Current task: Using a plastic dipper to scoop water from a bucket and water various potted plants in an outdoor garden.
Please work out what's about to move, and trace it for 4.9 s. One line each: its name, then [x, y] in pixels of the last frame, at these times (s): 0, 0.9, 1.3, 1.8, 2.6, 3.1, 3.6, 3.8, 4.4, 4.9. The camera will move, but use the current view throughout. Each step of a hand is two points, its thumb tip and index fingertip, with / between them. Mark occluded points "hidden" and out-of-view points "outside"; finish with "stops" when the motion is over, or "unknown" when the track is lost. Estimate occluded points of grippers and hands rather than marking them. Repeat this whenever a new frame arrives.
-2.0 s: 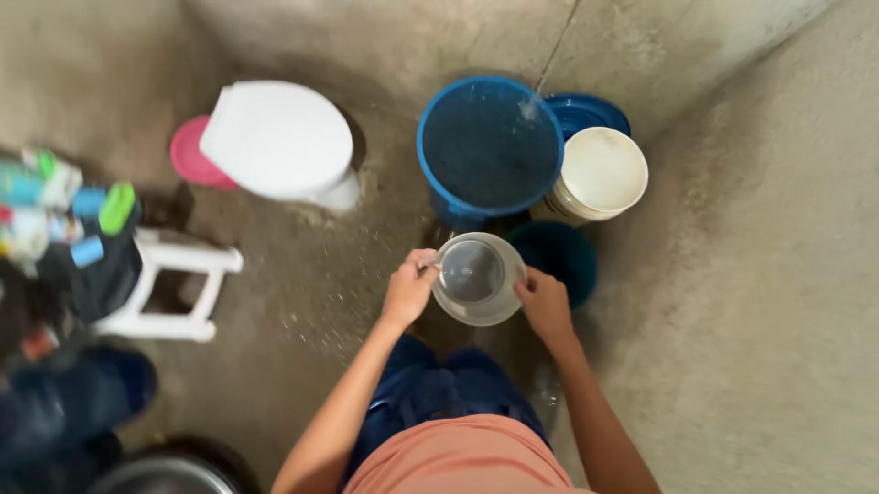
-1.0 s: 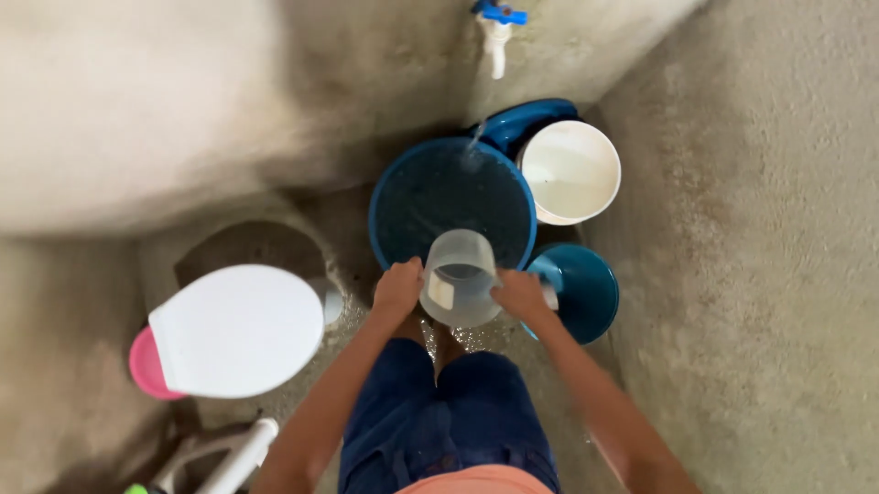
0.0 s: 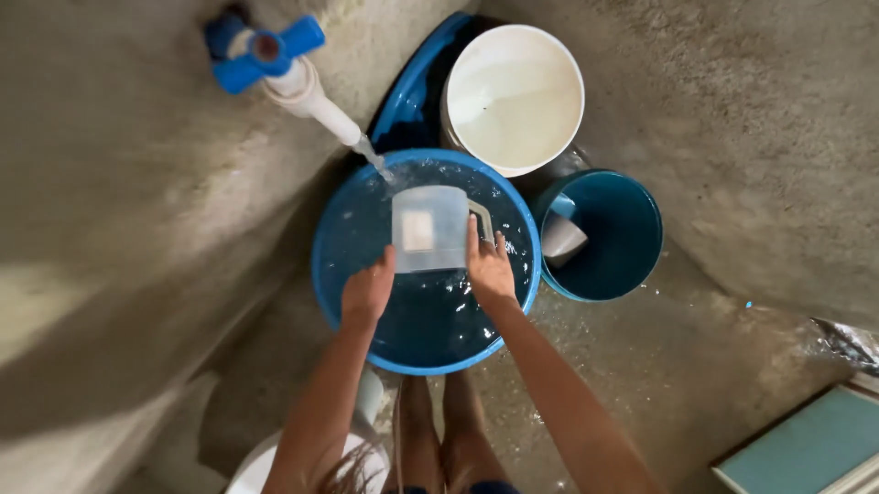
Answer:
translucent plastic dipper: [431, 229] [437, 285] [442, 322] [491, 337] outside outside outside outside outside outside
left hand: [383, 268]/[384, 256] [396, 289]/[404, 274] [407, 311]/[407, 294] [448, 320]/[446, 305] outside outside outside outside outside outside
right hand: [484, 265]/[477, 217] [456, 309]/[468, 293] [475, 321]/[475, 316] [531, 341]/[523, 336] outside outside outside outside outside outside

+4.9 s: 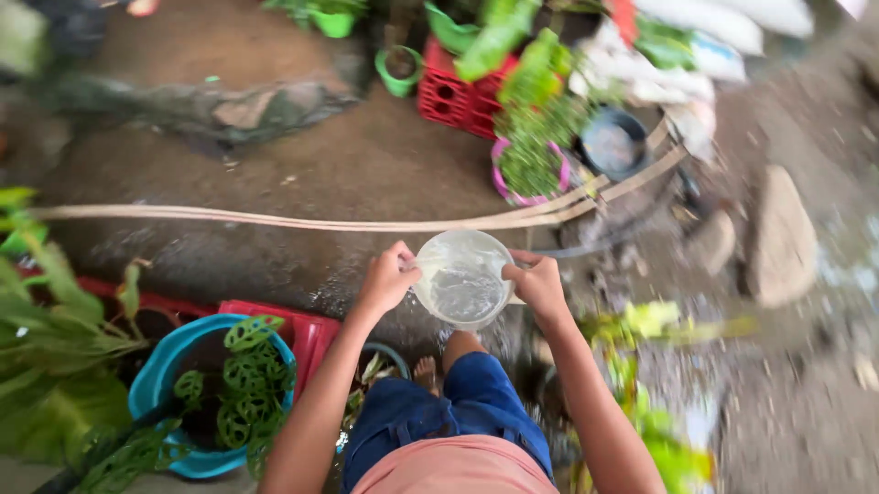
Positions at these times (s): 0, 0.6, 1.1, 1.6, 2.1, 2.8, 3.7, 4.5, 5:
translucent plastic dipper: [464, 279] [355, 103] [150, 37] outside outside outside outside outside outside
left hand: [419, 270]/[411, 261] [316, 127]/[304, 127] [108, 61]/[94, 65] outside outside outside outside outside outside
right hand: [506, 274]/[500, 256] [373, 67]/[364, 63] outside outside outside outside outside outside outside

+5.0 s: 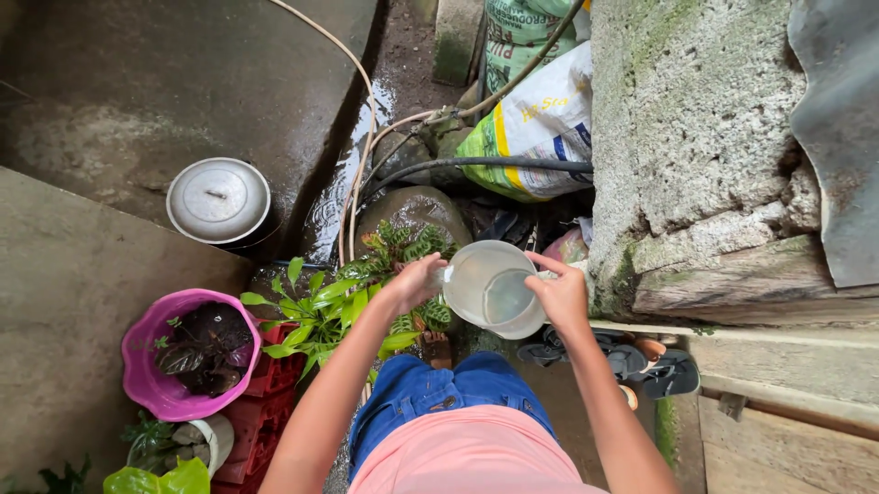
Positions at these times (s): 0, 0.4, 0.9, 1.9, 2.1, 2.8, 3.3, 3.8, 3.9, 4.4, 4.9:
translucent plastic dipper: [496, 288] [499, 290] [501, 296] [491, 295] [503, 300] [492, 299] [446, 310] [392, 335] [376, 338] [343, 349] [372, 336]
left hand: [437, 253]/[446, 262] [432, 255]/[444, 263] [440, 263]/[441, 266] [426, 268]/[427, 263] [445, 269]/[453, 268] [431, 276]/[442, 276] [392, 301]/[400, 294] [340, 334]/[343, 325] [329, 336]/[342, 327] [303, 343]/[319, 334] [335, 313]/[345, 310]
right hand: [529, 282]/[527, 255] [533, 285]/[531, 256] [537, 288]/[532, 259] [523, 286]/[518, 256] [535, 292]/[532, 263] [521, 288]/[515, 260] [471, 293]/[457, 266] [410, 315]/[391, 287] [394, 318]/[377, 291] [361, 330]/[348, 300] [398, 322]/[391, 289]

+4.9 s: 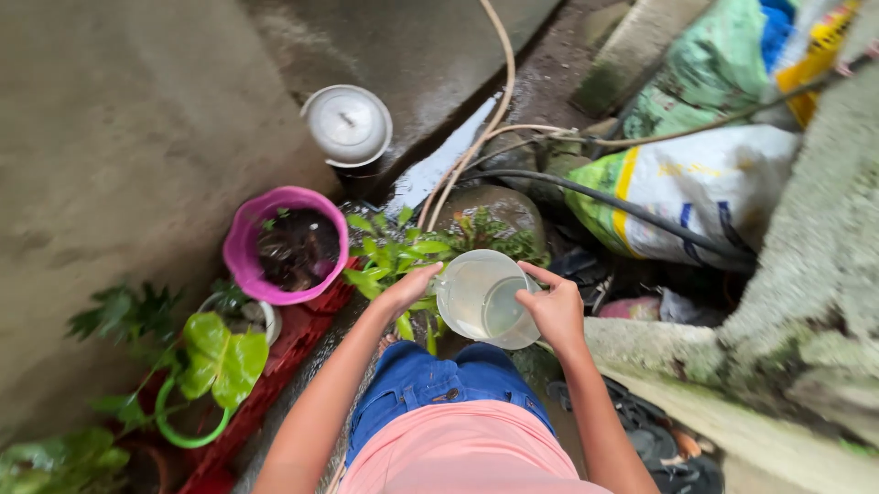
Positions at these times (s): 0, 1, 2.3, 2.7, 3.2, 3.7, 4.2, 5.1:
translucent plastic dipper: [489, 298] [619, 324] [535, 289] [474, 289] [449, 286] [506, 294] [603, 308] [635, 303]
left hand: [441, 264]/[442, 267] [565, 274]/[562, 282] [468, 266]/[482, 271] [411, 276]/[427, 275] [390, 270]/[400, 271] [444, 266]/[449, 266] [525, 266]/[530, 272] [544, 251]/[555, 268]
right hand: [521, 295]/[522, 264] [650, 329]/[658, 305] [558, 283]/[558, 253] [495, 280]/[491, 249] [468, 276]/[467, 246] [529, 286]/[532, 258] [628, 298]/[636, 275] [656, 290]/[661, 268]

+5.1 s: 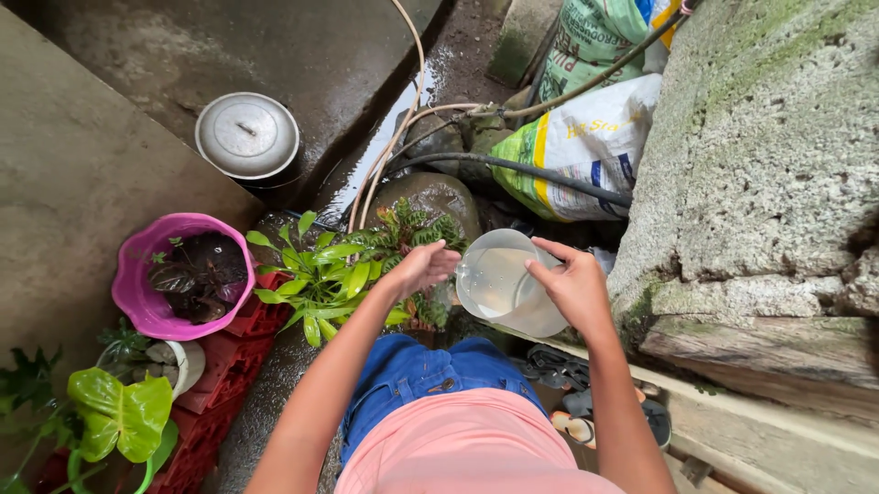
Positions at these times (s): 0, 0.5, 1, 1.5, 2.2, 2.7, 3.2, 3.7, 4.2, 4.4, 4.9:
translucent plastic dipper: [512, 281] [490, 276] [413, 269] [324, 280] [258, 281] [278, 280] [366, 278] [473, 267] [510, 267] [512, 263] [487, 258]
left hand: [441, 239]/[460, 254] [422, 241]/[443, 258] [368, 248]/[389, 258] [303, 259]/[325, 266] [225, 264]/[271, 280] [254, 264]/[291, 274] [335, 253]/[359, 266] [421, 249]/[425, 252] [451, 243]/[459, 262] [444, 242]/[458, 257] [416, 237]/[440, 249]
right hand: [527, 265]/[534, 241] [503, 258]/[509, 233] [420, 256]/[424, 225] [317, 266]/[323, 235] [247, 267]/[254, 233] [268, 265]/[275, 231] [359, 263]/[368, 233] [467, 251]/[477, 225] [504, 250]/[514, 224] [507, 246]/[515, 221] [481, 241]/[489, 214]

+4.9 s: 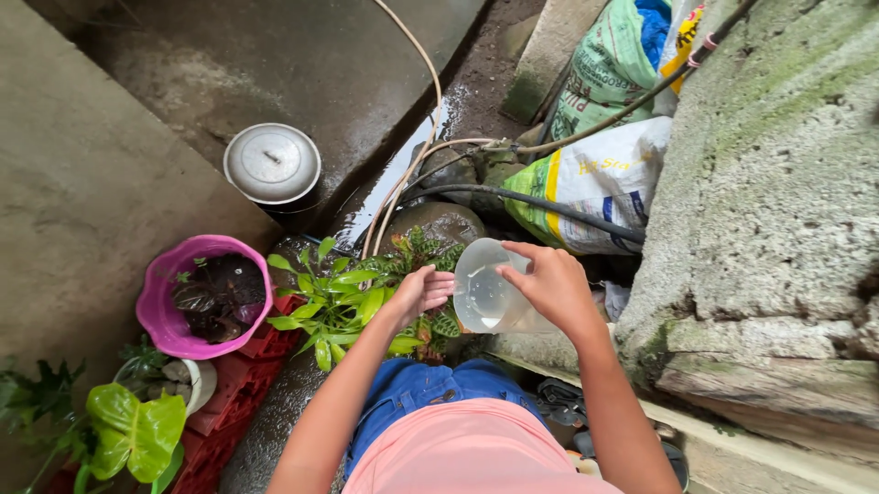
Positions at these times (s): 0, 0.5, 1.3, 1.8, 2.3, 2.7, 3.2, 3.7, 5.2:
translucent plastic dipper: [503, 288] [441, 289] [305, 309] [307, 303] [368, 295] [441, 284] [510, 286] [524, 282] [337, 290]
left hand: [431, 265]/[454, 277] [395, 271]/[422, 288] [283, 290]/[304, 290] [286, 290]/[312, 298] [342, 281]/[363, 292] [398, 269]/[412, 277] [448, 262]/[466, 280] [459, 258]/[474, 274] [306, 287]/[333, 299]
right hand: [497, 272]/[505, 246] [432, 277]/[439, 246] [282, 306]/[285, 270] [284, 300]/[289, 265] [343, 288]/[350, 257] [419, 276]/[424, 246] [486, 276]/[495, 250] [501, 272]/[509, 247] [303, 295]/[304, 265]

